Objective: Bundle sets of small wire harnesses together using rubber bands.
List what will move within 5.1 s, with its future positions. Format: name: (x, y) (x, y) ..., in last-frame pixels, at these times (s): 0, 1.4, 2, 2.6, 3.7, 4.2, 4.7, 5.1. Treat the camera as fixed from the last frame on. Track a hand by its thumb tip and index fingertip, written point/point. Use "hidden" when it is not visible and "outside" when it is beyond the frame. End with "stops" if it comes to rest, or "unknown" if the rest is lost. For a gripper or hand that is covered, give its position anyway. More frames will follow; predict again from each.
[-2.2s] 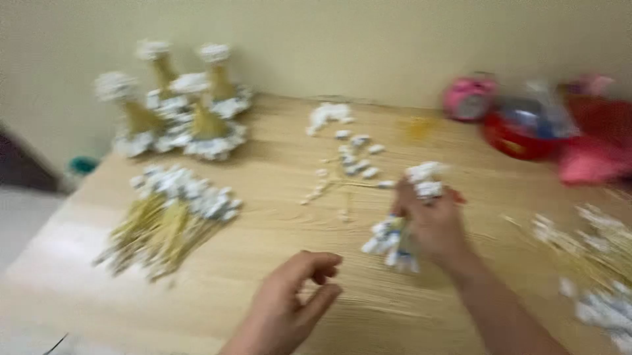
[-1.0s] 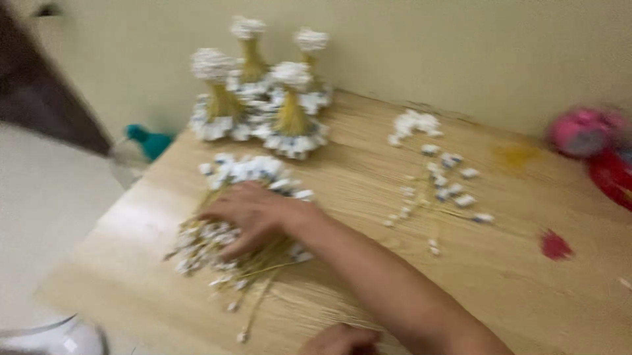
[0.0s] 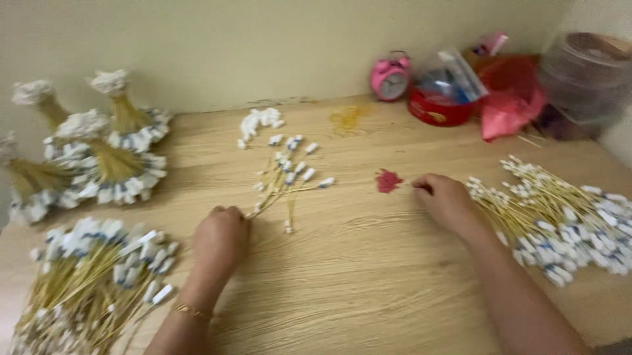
yellow wire harness with white connectors: hidden (315, 217) (303, 218) (307, 221) (314, 228) (335, 238) stops
left hand: (246, 219)/(237, 221) (281, 218)/(286, 214) (289, 222)/(293, 216) (292, 225)/(291, 212) (299, 231)/(299, 211) (274, 208)/(260, 195) (299, 217)/(286, 213) (261, 193)/(257, 191)
right hand: (416, 191)/(416, 184) (352, 205)/(352, 203) (303, 222)/(302, 214) (304, 226)/(301, 221) (311, 231)/(308, 230) (381, 203)/(378, 199) (414, 194)/(412, 187) (391, 192)/(390, 186)

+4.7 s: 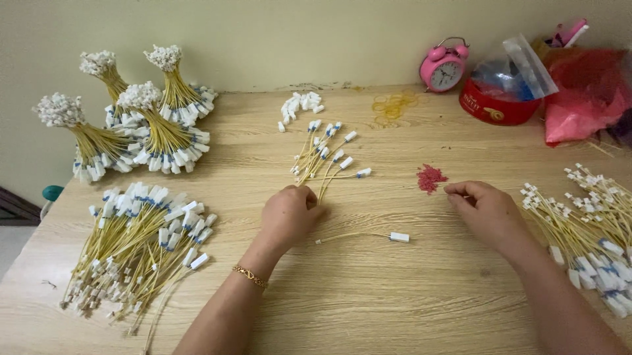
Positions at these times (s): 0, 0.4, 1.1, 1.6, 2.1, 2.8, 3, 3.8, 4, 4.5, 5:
yellow wire harness with white connectors: (335, 177) (335, 177) (322, 174) (349, 184) (345, 185) (342, 203) (344, 203) (343, 206) (346, 205) (322, 205) (324, 209)
left hand: (325, 210)/(312, 205) (289, 182)/(285, 179) (298, 178)/(287, 169) (273, 180)/(274, 162) (308, 195)/(317, 198) (305, 203)/(309, 199) (308, 206)/(312, 200) (311, 206)/(314, 204) (309, 205)/(312, 204) (310, 206)/(310, 192) (314, 209)/(314, 192)
right hand: (451, 197)/(450, 190) (426, 193)/(425, 186) (352, 178)/(360, 179) (374, 179)/(379, 183) (410, 159)/(409, 158) (440, 199)/(435, 193) (436, 209)/(435, 204) (422, 227)/(427, 224) (400, 215)/(403, 214) (332, 209)/(327, 203) (323, 213)/(323, 208)

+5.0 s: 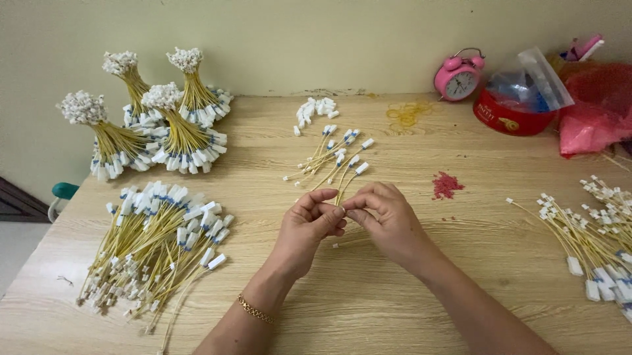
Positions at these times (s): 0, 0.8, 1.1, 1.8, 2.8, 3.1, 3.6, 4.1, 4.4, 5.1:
yellow wire harness with white connectors: (348, 210) (351, 213) (352, 215) (375, 243) stops
yellow wire harness with white connectors: (345, 185) (345, 185) (345, 185) (345, 185) (346, 193) (346, 205) (343, 211) (343, 212) (345, 215) (347, 222)
left hand: (337, 210)/(336, 194) (339, 211)/(338, 192) (342, 218)/(343, 197) (329, 222)/(321, 215) (316, 208)/(308, 210) (324, 205)/(325, 203) (330, 211)/(334, 205) (331, 213)/(332, 203) (333, 215)/(331, 198) (336, 221)/(334, 200)
right hand: (347, 214)/(346, 209) (353, 216)/(349, 214) (353, 216)/(348, 216) (435, 220)/(441, 218) (393, 203)/(394, 202) (364, 209)/(354, 208) (348, 212)/(342, 207) (347, 215)/(344, 210) (344, 218)/(345, 213) (349, 226)/(343, 222)

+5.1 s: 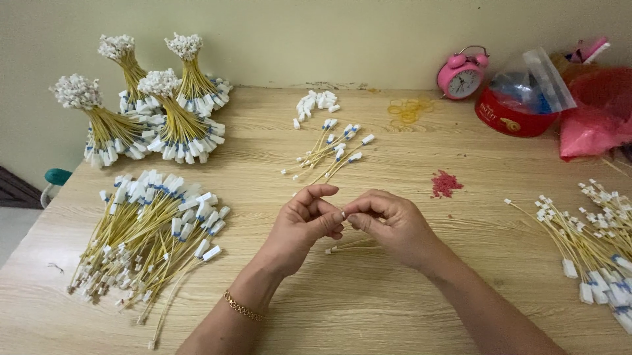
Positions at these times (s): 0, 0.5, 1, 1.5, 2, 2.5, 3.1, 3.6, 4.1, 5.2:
yellow wire harness with white connectors: (350, 215) (348, 216) (366, 231) stops
yellow wire harness with white connectors: (335, 172) (335, 172) (335, 172) (335, 169) (341, 181) (335, 199) (338, 200) (352, 203) (343, 208) (353, 225)
left hand: (338, 214)/(337, 192) (338, 215)/(338, 192) (314, 205)/(309, 201) (314, 191)/(307, 187) (312, 188)/(307, 188) (320, 199)/(321, 195) (323, 200)/(319, 188) (326, 206)/(325, 192) (328, 208)/(327, 192) (319, 194)/(315, 190)
right hand: (351, 219)/(345, 215) (349, 216)/(343, 213) (450, 213)/(454, 210) (448, 217)/(453, 218) (447, 210)/(449, 206) (351, 200)/(344, 196) (336, 206)/(336, 199) (337, 208)/(335, 199) (343, 213)/(338, 209) (424, 195)/(429, 195)

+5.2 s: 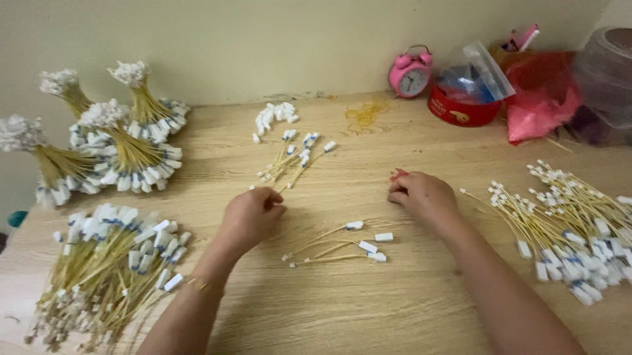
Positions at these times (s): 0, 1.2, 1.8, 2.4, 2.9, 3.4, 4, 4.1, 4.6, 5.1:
yellow wire harness with white connectors: (303, 169) (302, 210) (299, 212) (302, 217) (309, 221) (312, 223) (305, 222) (306, 222) (306, 229) (325, 237)
left hand: (284, 209)/(281, 204) (291, 213)/(295, 207) (289, 214)/(293, 209) (291, 220)/(291, 205) (294, 223)/(293, 205) (300, 223)/(302, 208) (292, 223)/(294, 202) (293, 223)/(296, 202) (300, 231)/(302, 207) (288, 227)/(290, 226)
right hand: (389, 198)/(394, 197) (315, 212)/(310, 209) (301, 217)/(298, 211) (301, 220)/(302, 218) (311, 221)/(306, 218) (310, 222)/(305, 220) (307, 222)/(302, 221) (308, 221)/(302, 220) (305, 228)/(300, 228) (403, 197)/(401, 194)

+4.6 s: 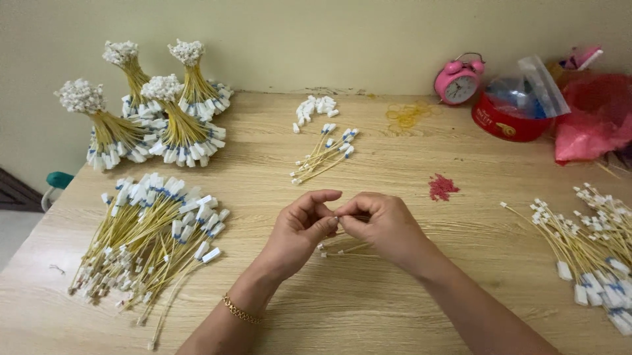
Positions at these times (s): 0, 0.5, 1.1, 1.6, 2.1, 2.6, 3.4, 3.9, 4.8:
yellow wire harness with white connectors: (342, 219) (356, 230) (356, 230) (356, 230) (356, 230) hidden hidden hidden hidden
yellow wire harness with white connectors: hidden hidden hidden hidden (321, 172) (335, 167) (345, 207) (353, 211) (354, 216)
left hand: (336, 220)/(339, 197) (322, 215)/(322, 215) (298, 181)/(294, 178) (293, 189)/(291, 182) (293, 187)/(294, 180) (309, 185)/(305, 184) (335, 208)/(337, 202) (339, 208)/(338, 200) (339, 211)/(338, 197)
right hand: (343, 217)/(337, 217) (437, 199)/(434, 196) (432, 195)/(437, 197) (406, 199)/(400, 200) (379, 200)/(376, 203) (371, 203)/(366, 199) (359, 209)/(353, 203) (354, 213)/(352, 210) (354, 219)/(350, 215)

